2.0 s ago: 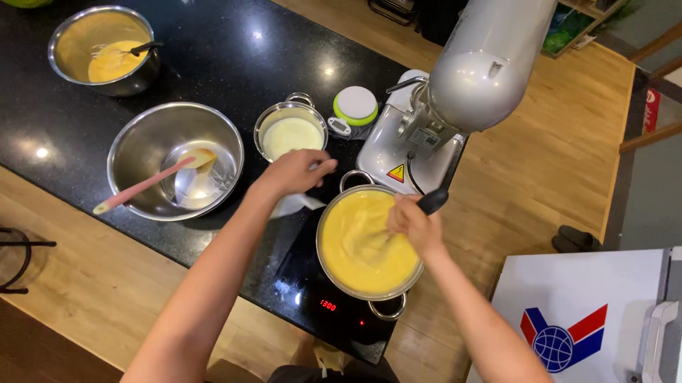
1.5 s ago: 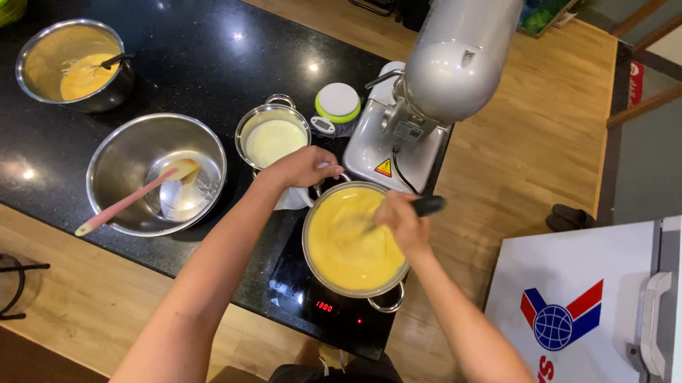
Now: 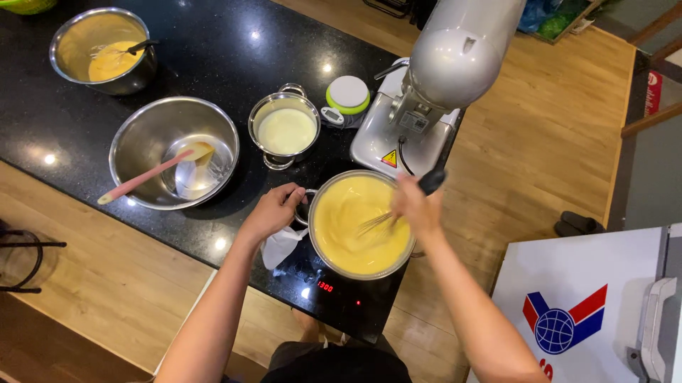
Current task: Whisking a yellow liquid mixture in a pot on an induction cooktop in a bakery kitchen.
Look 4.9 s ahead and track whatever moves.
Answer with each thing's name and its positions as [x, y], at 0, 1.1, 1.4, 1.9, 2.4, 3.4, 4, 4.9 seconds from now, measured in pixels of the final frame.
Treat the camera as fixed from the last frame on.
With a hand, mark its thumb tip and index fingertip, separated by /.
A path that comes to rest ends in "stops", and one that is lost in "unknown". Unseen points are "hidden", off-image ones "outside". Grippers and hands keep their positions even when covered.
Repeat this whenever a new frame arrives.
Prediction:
black-handled wire whisk: [401, 205] [391, 211] [386, 216] [389, 212] [392, 207] [407, 209] [398, 204] [384, 214]
right hand: [397, 177]/[405, 194] [389, 194]/[398, 209] [373, 201]/[391, 225] [385, 200]/[403, 219] [394, 191]/[402, 206] [397, 190]/[411, 205] [395, 190]/[409, 209] [378, 198]/[396, 216]

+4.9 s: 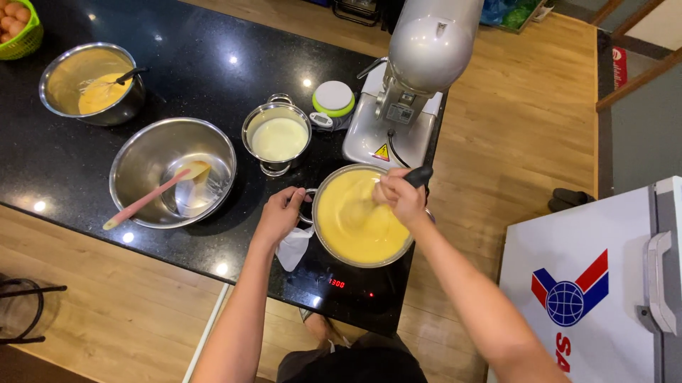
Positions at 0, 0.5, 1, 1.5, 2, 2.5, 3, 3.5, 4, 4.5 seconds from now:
black-handled wire whisk: [388, 193] [402, 178] [412, 186] [397, 199] [399, 192] [416, 181] [403, 197] [396, 194] [395, 192] [410, 181]
right hand: [380, 179]/[399, 193] [401, 162]/[413, 174] [402, 170]/[413, 179] [389, 184]/[403, 194] [400, 172]/[408, 180] [408, 159]/[424, 178] [395, 178]/[411, 187] [387, 182]/[404, 197] [390, 174]/[403, 189] [410, 162]/[421, 176]

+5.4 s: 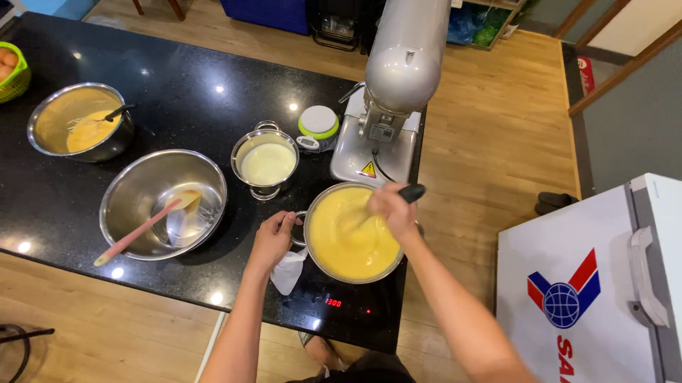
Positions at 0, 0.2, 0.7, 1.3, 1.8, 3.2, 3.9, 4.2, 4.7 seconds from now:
black-handled wire whisk: [382, 209] [400, 194] [397, 212] [404, 195] [384, 209] [381, 211] [394, 212] [402, 209] [398, 204]
white cloth: [288, 271] [288, 274] [290, 271] [290, 271] [291, 272] [289, 271] [292, 273] [288, 276] [290, 287]
left hand: [292, 216]/[303, 222] [292, 216]/[301, 222] [294, 215]/[304, 222] [295, 215]/[305, 224] [296, 217]/[305, 224] [294, 217]/[304, 225] [295, 218]/[306, 226] [294, 220]/[302, 232] [290, 229]/[298, 241]
right hand: [378, 192]/[390, 203] [393, 175]/[407, 189] [385, 192]/[396, 201] [390, 186]/[398, 192] [375, 197]/[393, 208] [376, 186]/[388, 205] [394, 174]/[400, 197] [406, 168]/[407, 193] [402, 181]/[411, 198]

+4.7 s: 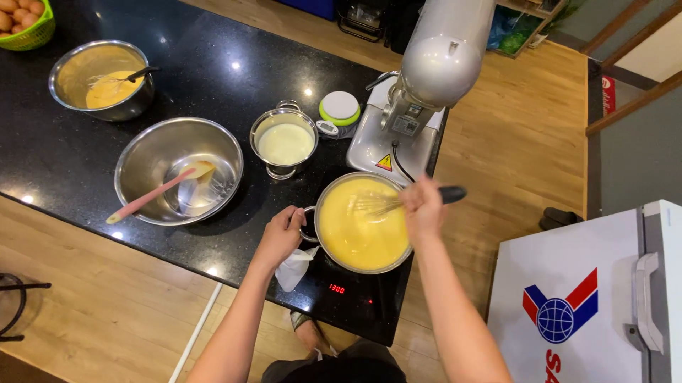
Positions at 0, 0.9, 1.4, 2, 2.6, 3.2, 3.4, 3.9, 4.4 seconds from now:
black-handled wire whisk: [411, 199] [402, 204] [412, 195] [414, 200] [400, 216] [405, 197] [424, 184] [418, 190] [412, 193]
steel two-handled pot of yellow mixture: [365, 222] [371, 223] [366, 231] [372, 237] [374, 236] [371, 220] [368, 215] stops
white cloth: [293, 268] [322, 306] [328, 340] [351, 357] [312, 208] [303, 213] [294, 224] [297, 232] [280, 238]
left hand: [300, 210]/[306, 224] [314, 252]/[321, 250] [345, 293]/[339, 294] [386, 328]/[387, 306] [354, 171]/[345, 177] [335, 169]/[326, 181] [318, 173]/[313, 188] [313, 179]/[313, 191] [280, 178]/[285, 198]
right hand: [419, 176]/[426, 195] [402, 183]/[413, 204] [414, 173]/[423, 194] [418, 178]/[420, 199] [406, 189]/[411, 207] [411, 175]/[415, 191] [427, 159]/[435, 179] [414, 165]/[421, 171] [406, 173]/[417, 186]

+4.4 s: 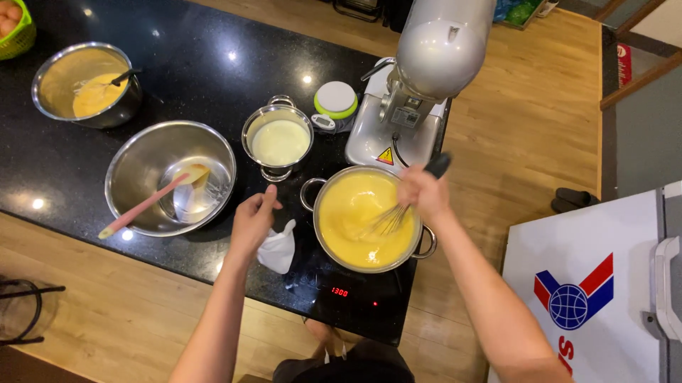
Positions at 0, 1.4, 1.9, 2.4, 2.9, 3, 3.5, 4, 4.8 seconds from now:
black-handled wire whisk: [412, 196] [416, 187] [410, 199] [403, 206] [401, 194] [399, 203] [400, 200] [409, 182] [416, 182]
white cloth: [277, 250] [282, 233] [288, 238] [295, 234] stops
left hand: [273, 188]/[280, 208] [290, 185]/[288, 201] [302, 184]/[305, 190] stops
right hand: [405, 175]/[418, 188] [415, 166]/[431, 183] [404, 175]/[417, 185] [394, 188]/[411, 205] [402, 176]/[416, 192] [396, 186]/[412, 202] [399, 183]/[413, 198] [411, 164]/[423, 183] [415, 160]/[432, 178]

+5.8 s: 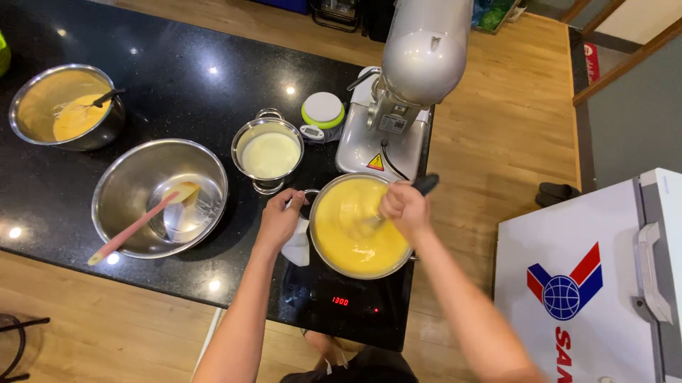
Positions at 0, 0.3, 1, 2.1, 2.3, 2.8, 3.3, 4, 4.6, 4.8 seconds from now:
black-handled wire whisk: [396, 207] [399, 208] [407, 192] [393, 206] [394, 192] [407, 188] [404, 206] [407, 179] [410, 181] [410, 191]
white cloth: [297, 246] [299, 245] [296, 246] [280, 266] [279, 287] [283, 278] [297, 263] stops
left hand: [301, 190]/[309, 197] [303, 191]/[311, 198] [300, 192]/[309, 199] [272, 207]/[277, 218] [273, 232]/[279, 239] [273, 222]/[279, 227] [292, 214]/[296, 214] [294, 218]/[299, 216] [294, 221]/[299, 222] [294, 220]/[301, 221]
right hand: [390, 187]/[406, 201] [394, 190]/[412, 205] [398, 170]/[412, 180] [394, 185]/[411, 198] [393, 175]/[408, 194] [398, 169]/[413, 189] [399, 190]/[416, 202] [401, 166]/[419, 180] [401, 163]/[417, 181] [397, 174]/[416, 185]

